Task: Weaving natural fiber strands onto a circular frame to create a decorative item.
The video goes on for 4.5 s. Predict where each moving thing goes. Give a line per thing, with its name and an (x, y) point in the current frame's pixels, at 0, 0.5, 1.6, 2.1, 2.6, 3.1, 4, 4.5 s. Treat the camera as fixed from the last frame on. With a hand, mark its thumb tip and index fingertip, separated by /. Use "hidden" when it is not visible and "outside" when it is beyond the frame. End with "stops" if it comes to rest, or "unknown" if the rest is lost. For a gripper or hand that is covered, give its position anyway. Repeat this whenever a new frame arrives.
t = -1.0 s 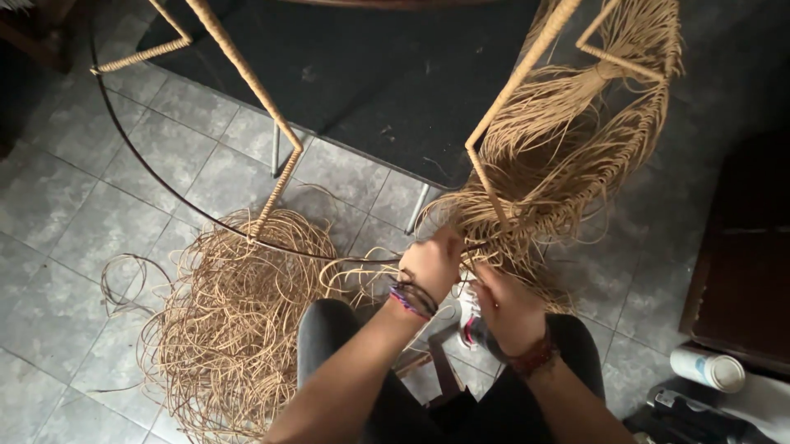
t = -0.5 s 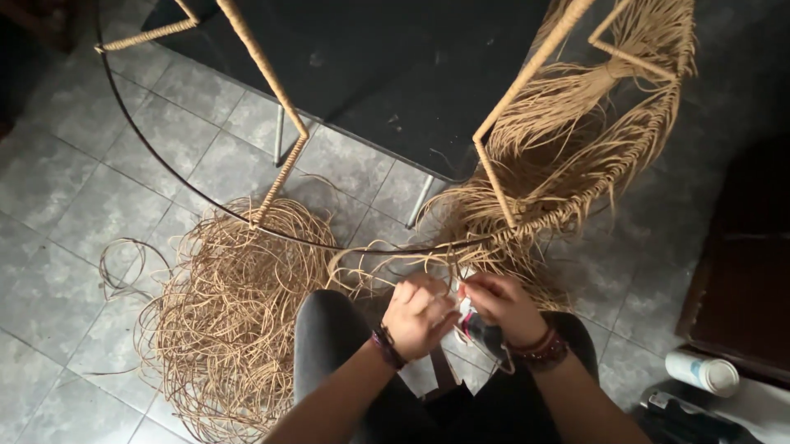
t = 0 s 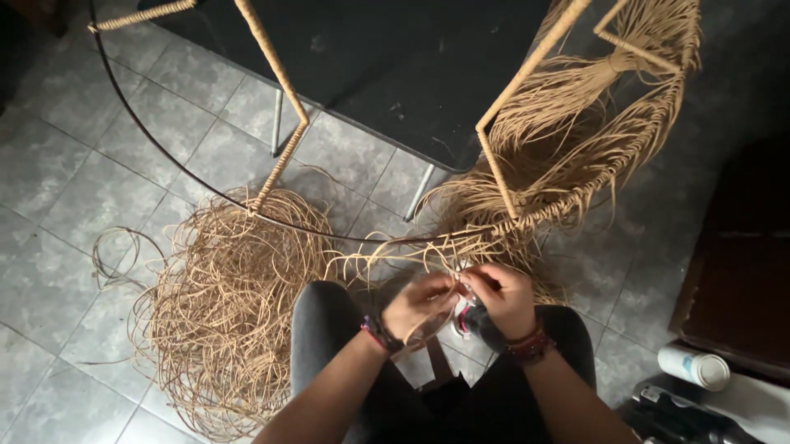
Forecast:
tan fiber strand: (449, 279) (447, 279) (442, 269) (454, 265) (448, 260) (453, 255) (442, 269) (450, 265)
left hand: (457, 298)/(462, 290) (476, 358)/(472, 373) (469, 360)/(459, 367) (474, 320)/(461, 299) (465, 267)/(455, 261) (440, 225)/(439, 219) (439, 304)/(432, 309) (436, 299)/(449, 286)
right hand: (459, 274)/(463, 275) (461, 279)/(459, 278) (459, 275)/(459, 276) (471, 273)/(469, 276) (463, 277)/(461, 292) (469, 269)/(459, 263) (441, 296)/(434, 295) (462, 275)/(454, 285)

